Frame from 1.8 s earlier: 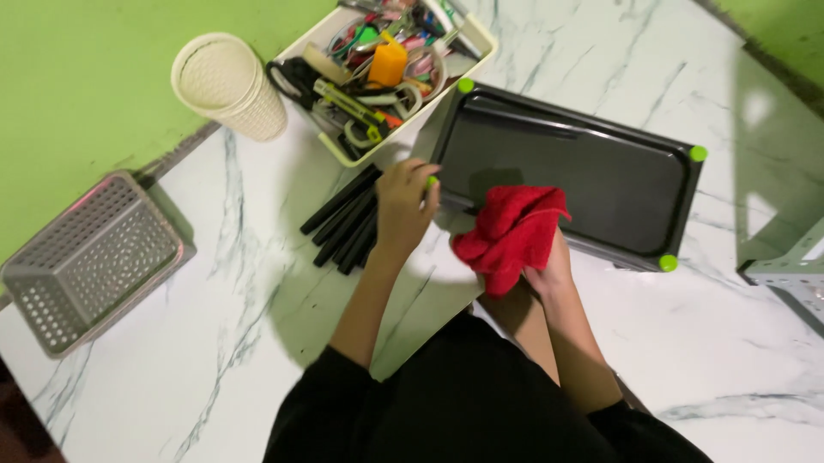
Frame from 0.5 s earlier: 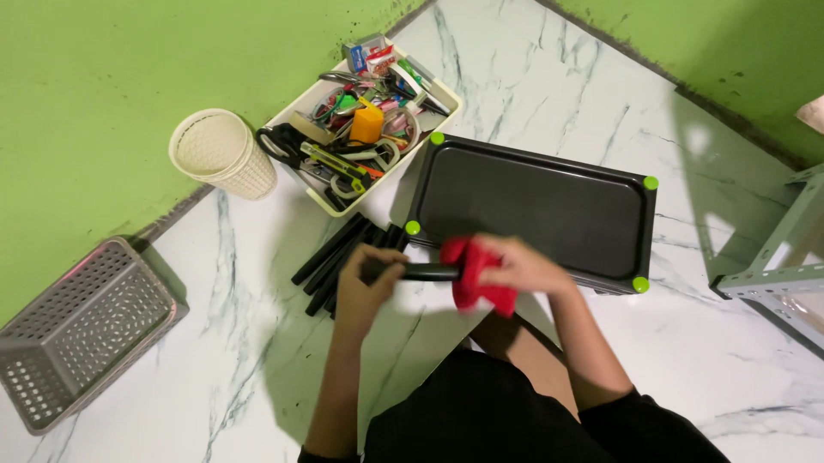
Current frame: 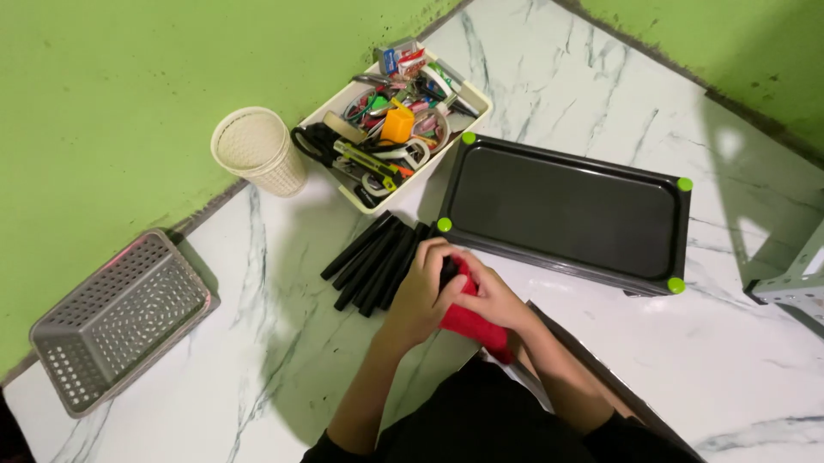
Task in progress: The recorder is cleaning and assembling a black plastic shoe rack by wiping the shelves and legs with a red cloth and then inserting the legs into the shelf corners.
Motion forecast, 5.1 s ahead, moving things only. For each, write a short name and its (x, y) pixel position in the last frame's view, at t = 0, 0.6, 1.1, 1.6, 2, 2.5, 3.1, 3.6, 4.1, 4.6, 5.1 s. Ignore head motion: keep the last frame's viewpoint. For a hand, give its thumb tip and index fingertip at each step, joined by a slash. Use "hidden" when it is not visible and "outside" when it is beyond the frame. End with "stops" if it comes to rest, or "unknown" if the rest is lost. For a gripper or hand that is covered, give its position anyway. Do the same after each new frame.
red cloth: (474, 322) (457, 294) (453, 293) (430, 312) (427, 330) (430, 331) (430, 329) (433, 334) (450, 311) (488, 245) (476, 194)
bunch of black tube legs: (376, 262) (376, 262) (376, 262) (376, 262) (373, 247) (372, 240) (371, 239) (375, 243) stops
black tube leg: (449, 270) (454, 284) (424, 320) (359, 259) hidden hidden hidden hidden hidden hidden hidden
left hand: (462, 276)/(453, 258) (452, 335)/(427, 300) (422, 331)/(430, 327) (357, 283)/(344, 273) (395, 295)/(353, 244) (381, 278)/(369, 229) (386, 289)/(401, 264) (396, 286)/(400, 262) (444, 310)/(436, 272) (461, 239)/(455, 216) (443, 200)/(438, 187)
right hand: (450, 300)/(445, 262) (488, 257)/(465, 254) (497, 246)/(471, 240) (445, 265)/(461, 251) (404, 283)/(411, 254) (407, 281)/(417, 257) (413, 276)/(425, 252) (416, 281)/(426, 254) (469, 280)/(472, 263) (501, 239)/(531, 199) (454, 222)/(448, 186)

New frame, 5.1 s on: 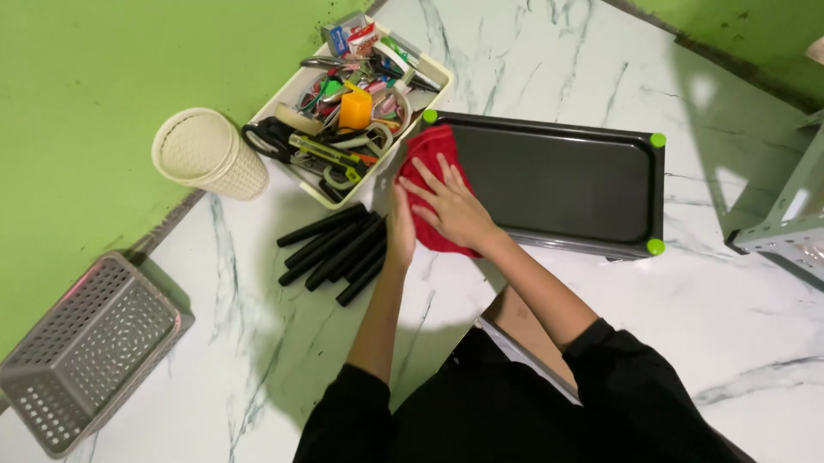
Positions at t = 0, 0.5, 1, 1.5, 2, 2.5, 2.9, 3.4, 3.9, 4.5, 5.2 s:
red cloth: (435, 186) (434, 164) (497, 165) (457, 158) (525, 173) (451, 162) (440, 182) (548, 191) (499, 156) (594, 172) (601, 191)
left hand: (404, 193)/(400, 178) (421, 201)/(415, 194) (434, 181)/(413, 151) (435, 172)/(410, 151) (431, 171)/(410, 149) (432, 174)/(409, 154) (425, 168)/(403, 147) (439, 171)/(418, 151) (525, 188)/(501, 151) (543, 247)/(536, 165) (546, 247)/(536, 167)
right hand: (414, 219)/(404, 180) (426, 123)/(433, 102) (506, 166)/(492, 119) (426, 161)/(432, 108) (522, 185)/(513, 145) (436, 180)/(432, 141) (439, 214)/(426, 206) (561, 236)/(538, 223) (489, 198)/(485, 167) (580, 181)/(607, 153) (590, 193)/(620, 164)

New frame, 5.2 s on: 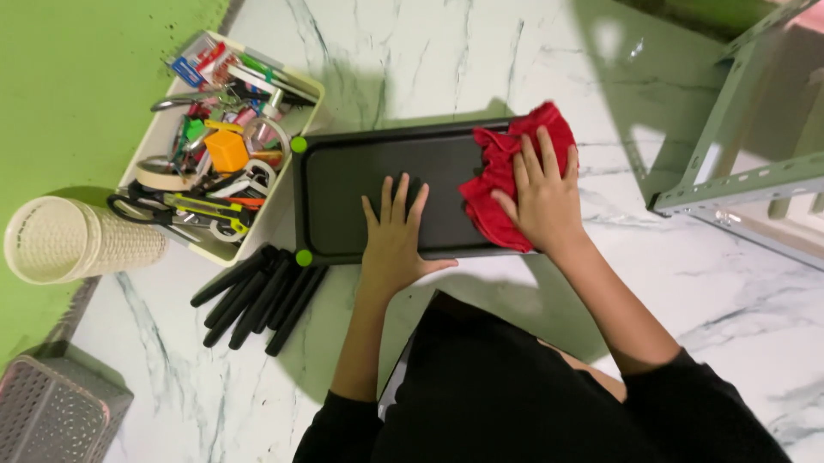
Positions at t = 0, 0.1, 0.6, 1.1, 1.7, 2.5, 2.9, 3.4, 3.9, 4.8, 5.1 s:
red cloth: (515, 177) (510, 194) (451, 239) (484, 165) (408, 175) (599, 260) (606, 276) (597, 281) stops
black shelf with green corner caps: (418, 192) (418, 192) (418, 192) (418, 192) (418, 192) (418, 192) (418, 192) (440, 188) (436, 188) (432, 183) (426, 176)
left hand: (457, 267)/(423, 186) (456, 267)/(422, 185) (435, 246)/(410, 180) (427, 228)/(399, 186) (401, 224)/(373, 194) (557, 314)/(569, 300) (547, 282)/(554, 268) (419, 271)/(415, 252) (402, 261)/(413, 250) (308, 243)/(295, 233) (289, 254)/(275, 243)
right hand: (496, 192)/(521, 153) (492, 219)/(523, 176) (468, 273)/(446, 241) (499, 152)/(498, 120) (386, 231)/(369, 205) (591, 320)/(590, 285) (569, 284)/(591, 244) (553, 221)/(574, 210) (561, 219)/(572, 207) (560, 203)/(569, 205) (568, 202)/(575, 205)

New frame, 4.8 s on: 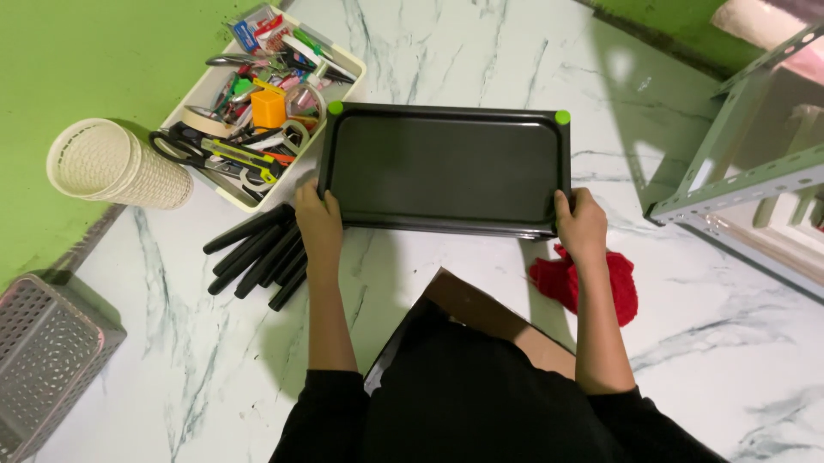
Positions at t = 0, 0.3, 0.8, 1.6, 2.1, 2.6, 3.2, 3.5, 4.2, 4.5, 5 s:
red cloth: (592, 283) (592, 283) (592, 283) (592, 283) (592, 283) (592, 283) (579, 286) (589, 268) (522, 121) (523, 150) (492, 173)
black shelf with green corner caps: (445, 167) (441, 158) (312, 231) (179, 435) (180, 418) (191, 393) stops
left hand: (327, 191)/(317, 181) (311, 192)/(300, 180) (192, 342)/(178, 334) outside outside (261, 384)/(256, 368) (474, 290)/(484, 280) (514, 259)/(523, 245) (526, 249)/(531, 216) (526, 249)/(522, 203) (432, 204)/(421, 167)
right hand: (559, 192)/(567, 198) (567, 185)/(573, 192) (438, 223)/(444, 216) (243, 386)/(231, 362) (245, 374)/(235, 345) (312, 342)/(300, 310) (554, 312)/(580, 268) (597, 286)/(617, 264) (539, 128)/(546, 102) (533, 165)/(532, 137) (503, 202)/(509, 159)

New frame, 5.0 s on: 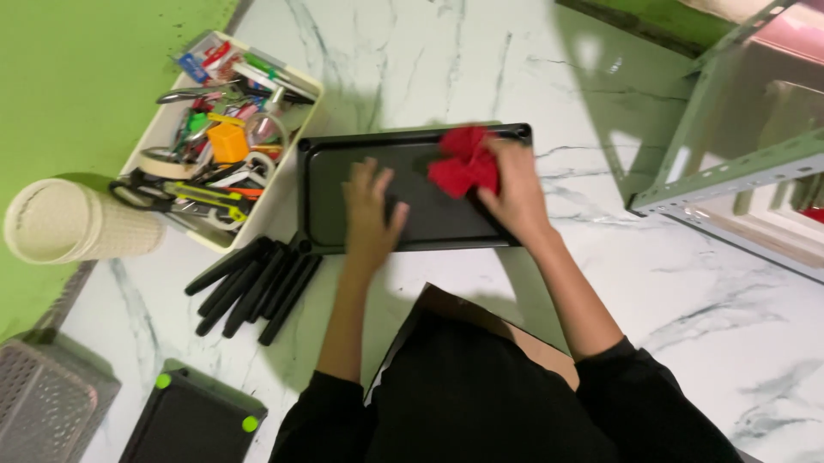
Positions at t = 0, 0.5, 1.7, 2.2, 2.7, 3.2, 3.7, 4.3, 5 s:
red cloth: (466, 161) (401, 142) (319, 151) (327, 214) (372, 242) (353, 220) (348, 172) (405, 177) (372, 216)
left hand: (405, 206)/(386, 170) (351, 190)/(307, 163) (314, 198)/(277, 173) (302, 220)/(278, 186) (291, 221)/(290, 191) (300, 215)/(300, 190) (335, 210)/(301, 175) (338, 203)/(309, 176) (325, 200)/(304, 180)
right hand: (478, 195)/(478, 150) (410, 161)/(394, 124) (330, 181)/(302, 141) (340, 240)/(306, 209) (393, 246)/(358, 228) (343, 236)/(326, 229) (323, 185)/(308, 169) (419, 190)/(407, 156) (378, 243)/(355, 216)

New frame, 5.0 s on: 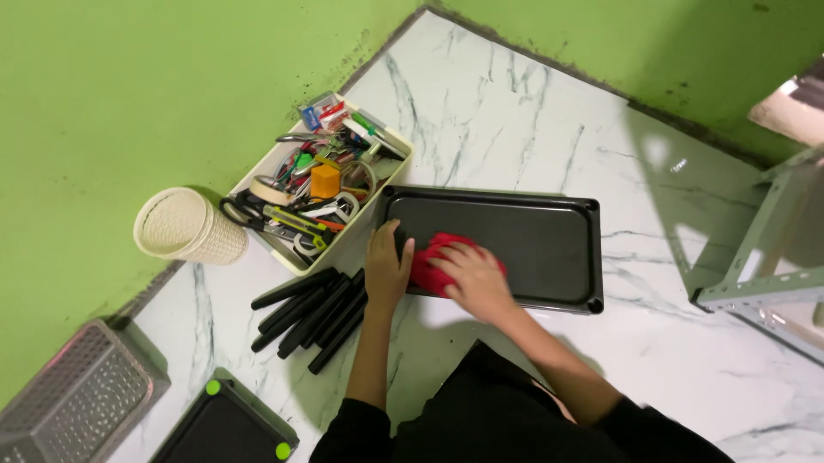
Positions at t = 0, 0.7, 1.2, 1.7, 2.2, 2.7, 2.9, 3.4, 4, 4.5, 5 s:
red cloth: (448, 264) (497, 226) (473, 269) (574, 232) (636, 286) stops
black shelf with open corner holes: (489, 248) (489, 248) (489, 248) (489, 248) (494, 234) (497, 236) (495, 237) (491, 238) (482, 239) (473, 239) (473, 239)
bunch of black tube legs: (312, 314) (312, 314) (312, 314) (312, 314) (312, 314) (312, 314) (312, 314) (312, 314) (312, 314) (312, 314) (296, 306)
black tube leg: (337, 338) (337, 338) (337, 338) (337, 338) (337, 338) (337, 338) (337, 338) (337, 338) (378, 353) (333, 338) (326, 324)
left hand: (412, 241)/(397, 221) (460, 237)/(455, 221) (458, 242)/(457, 226) (461, 242)/(459, 230) (469, 251)/(467, 239) (478, 295)/(482, 282) (474, 291)/(481, 282) (474, 293)/(480, 283) (400, 346)/(398, 340) (340, 339)/(334, 323) (340, 320)/(313, 289)
right hand: (448, 290)/(433, 261) (490, 241)/(501, 207) (488, 292)/(482, 264) (585, 253)/(597, 222) (598, 276)/(613, 266) (600, 268)/(613, 265) (601, 267)/(615, 262) (598, 264)/(611, 258) (536, 280)/(533, 260) (380, 352)/(364, 344) (351, 321)/(341, 310)

